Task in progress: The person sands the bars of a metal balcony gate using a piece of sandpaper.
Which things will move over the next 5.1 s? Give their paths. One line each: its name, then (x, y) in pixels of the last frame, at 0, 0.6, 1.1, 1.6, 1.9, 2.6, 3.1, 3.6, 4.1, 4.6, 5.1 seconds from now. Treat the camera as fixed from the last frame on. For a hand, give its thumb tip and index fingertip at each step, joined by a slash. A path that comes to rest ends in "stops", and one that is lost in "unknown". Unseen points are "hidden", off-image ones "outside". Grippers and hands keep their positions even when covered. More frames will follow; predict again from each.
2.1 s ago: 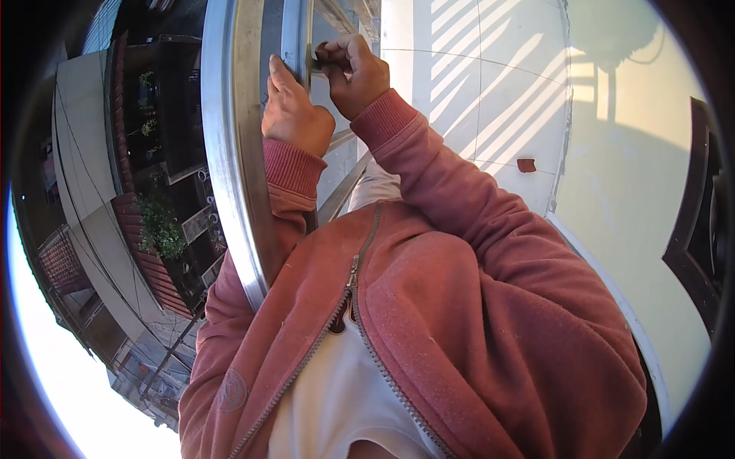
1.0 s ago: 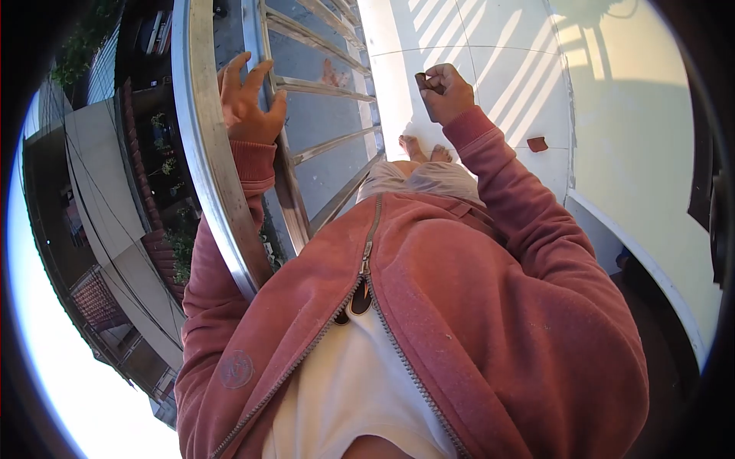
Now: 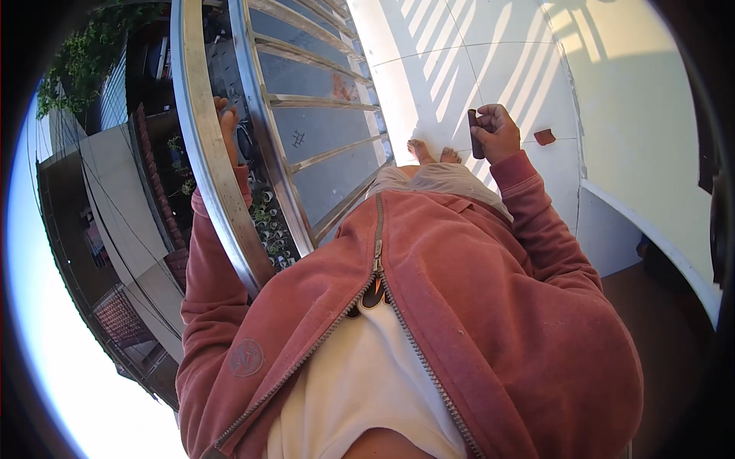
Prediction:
folded brown sandpaper strip: (474, 133) (462, 127) (430, 118) (299, 107) (288, 113) (285, 106) (286, 106) (293, 109) (291, 106) (292, 107) (288, 112)
left hand: (239, 115)/(221, 96) (275, 92)/(242, 78) (274, 93)/(241, 75) (274, 136)/(295, 125) (254, 127)/(280, 114) (250, 121)/(272, 109) (241, 121)/(267, 108) (264, 113)/(280, 113) stops
right hand: (473, 128)/(478, 112) (459, 122)/(463, 104) (428, 115)/(430, 97) (299, 116)/(299, 96) (277, 109)/(282, 100) (283, 107)/(285, 111) (284, 109)/(283, 111) (301, 101)/(301, 105) (296, 100)/(300, 104) (296, 101)/(301, 103) (294, 106)/(301, 107)

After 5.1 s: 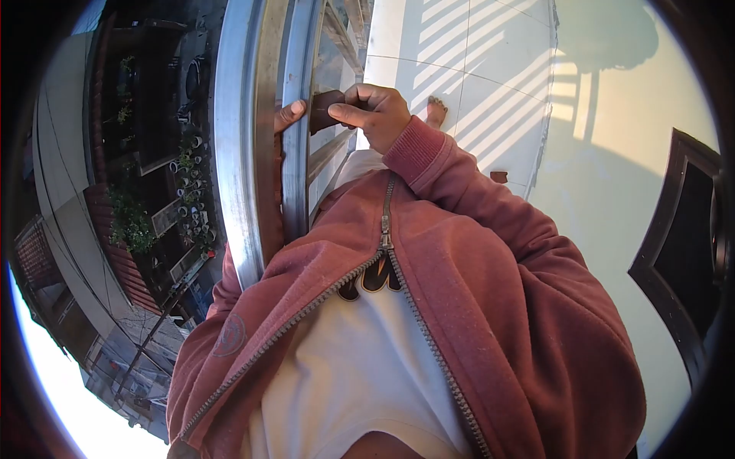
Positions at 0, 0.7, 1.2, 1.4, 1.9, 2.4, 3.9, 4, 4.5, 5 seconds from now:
folded brown sandpaper strip: (326, 109) (329, 106) (327, 116) (322, 108) (393, 102) (409, 112) (418, 113) (423, 121) (431, 131) (429, 130)
left hand: (292, 101)/(304, 106) (289, 103)/(293, 110) (273, 112)/(295, 118) (265, 113)/(285, 110) (256, 108)/(265, 106) (256, 117)/(253, 118) (316, 96)/(284, 65) (309, 106)/(287, 91) (293, 99)/(307, 97) (278, 85)/(279, 84)
right hand: (338, 108)/(343, 110) (336, 108)/(346, 112) (333, 120)/(341, 123) (329, 103)/(325, 108) (381, 79)/(375, 83) (400, 98)/(394, 103) (433, 114)/(431, 115) (436, 123)/(435, 121) (441, 132)/(442, 126) (438, 133)/(439, 127)

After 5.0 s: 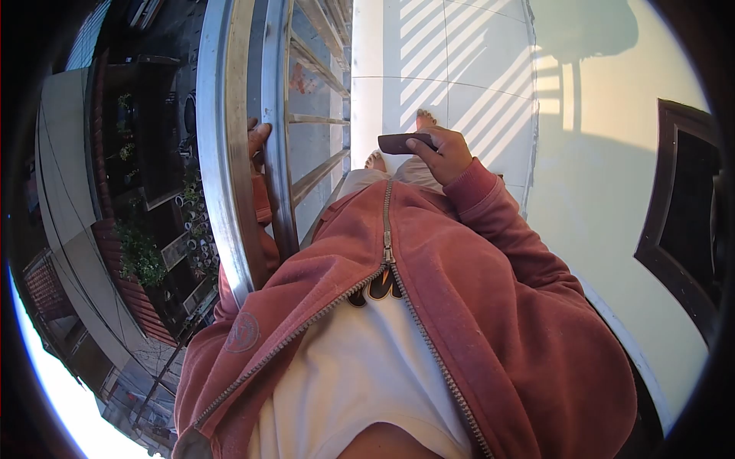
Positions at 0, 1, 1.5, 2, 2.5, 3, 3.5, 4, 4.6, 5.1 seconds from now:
folded brown sandpaper strip: (402, 143) (340, 18) (351, 65) (343, 69) (323, 117) (320, 108) (323, 108) (321, 107) (323, 107) (305, 86)
left hand: (258, 119)/(259, 118) (277, 42)/(298, 49) (285, 36)/(282, 57) (292, 47)/(268, 54) (315, 132)/(309, 120) (315, 128)/(309, 120) (317, 128)/(310, 119) (316, 128)/(310, 117) (316, 127)/(310, 117) (297, 115)/(289, 95)
right hand: (411, 144)/(412, 139) (347, 26)/(339, 21) (357, 70)/(353, 68) (353, 74)/(349, 70) (310, 57)/(307, 51) (292, 44)/(303, 31) (302, 45)/(305, 40) (292, 46)/(299, 35) (318, 51)/(317, 51) (303, 103)/(287, 98)

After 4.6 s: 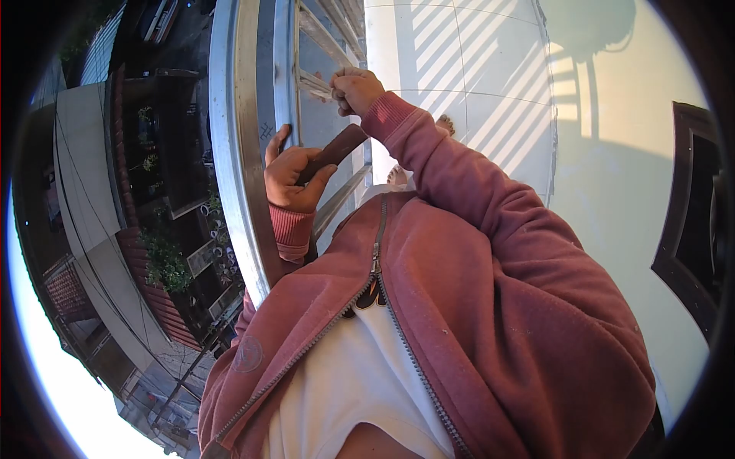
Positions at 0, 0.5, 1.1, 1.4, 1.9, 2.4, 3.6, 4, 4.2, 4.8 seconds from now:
folded brown sandpaper strip: (336, 149) (317, 131) (308, 94) (301, 85) (293, 83) (275, 51) (294, 53) (291, 80) (292, 41) (284, 40)
left hand: (331, 169)/(325, 160) (312, 159)/(303, 138) (310, 151)/(267, 104) (314, 144)/(268, 104) (322, 137)/(270, 103) (326, 138)/(275, 96) (322, 147)/(278, 103) (319, 141)/(273, 103) (321, 152)/(280, 105) (320, 153)/(278, 109)
right hand: (329, 87)/(327, 86) (316, 151)/(300, 145) (301, 86)/(310, 82) (301, 80)/(304, 65) (290, 109)/(295, 71) (279, 81)/(285, 41) (296, 89)/(301, 56) (287, 97)/(298, 59) (286, 74)/(298, 37) (272, 61)/(293, 15)

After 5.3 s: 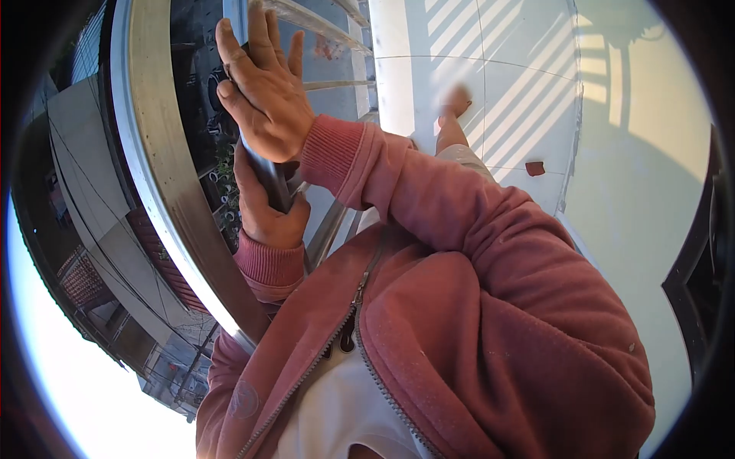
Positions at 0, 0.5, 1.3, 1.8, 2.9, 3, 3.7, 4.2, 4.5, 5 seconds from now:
folded brown sandpaper strip: (239, 57) (247, 72) (240, 42) (250, 88) (405, 68) (419, 104) (284, 86) (255, 102) (281, 94) (297, 92)
left hand: (296, 185)/(243, 134) (299, 189)/(246, 139) (299, 192)/(248, 140) (300, 184)/(245, 132) (287, 166)/(240, 119) (276, 132)/(229, 94) outside (265, 2)/outside stops
right hand: (222, 89)/(229, 22) (227, 92)/(236, 25) (230, 82)/(234, 20) (230, 115)/(221, 57) (403, 33)/(399, 20) (414, 72)/(408, 62) (291, 89)/(291, 76) (275, 98)/(261, 92) (286, 97)/(273, 93) (290, 86)/(278, 82)

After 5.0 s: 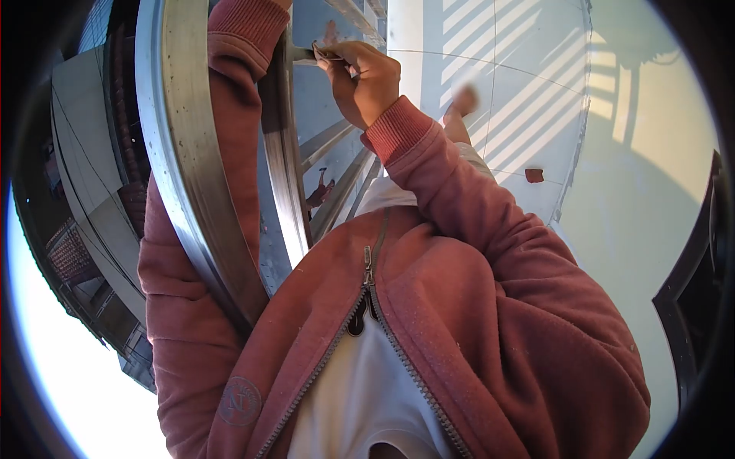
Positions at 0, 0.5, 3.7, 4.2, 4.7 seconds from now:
folded brown sandpaper strip: (325, 55) (323, 51) hidden (274, 71) (290, 34)

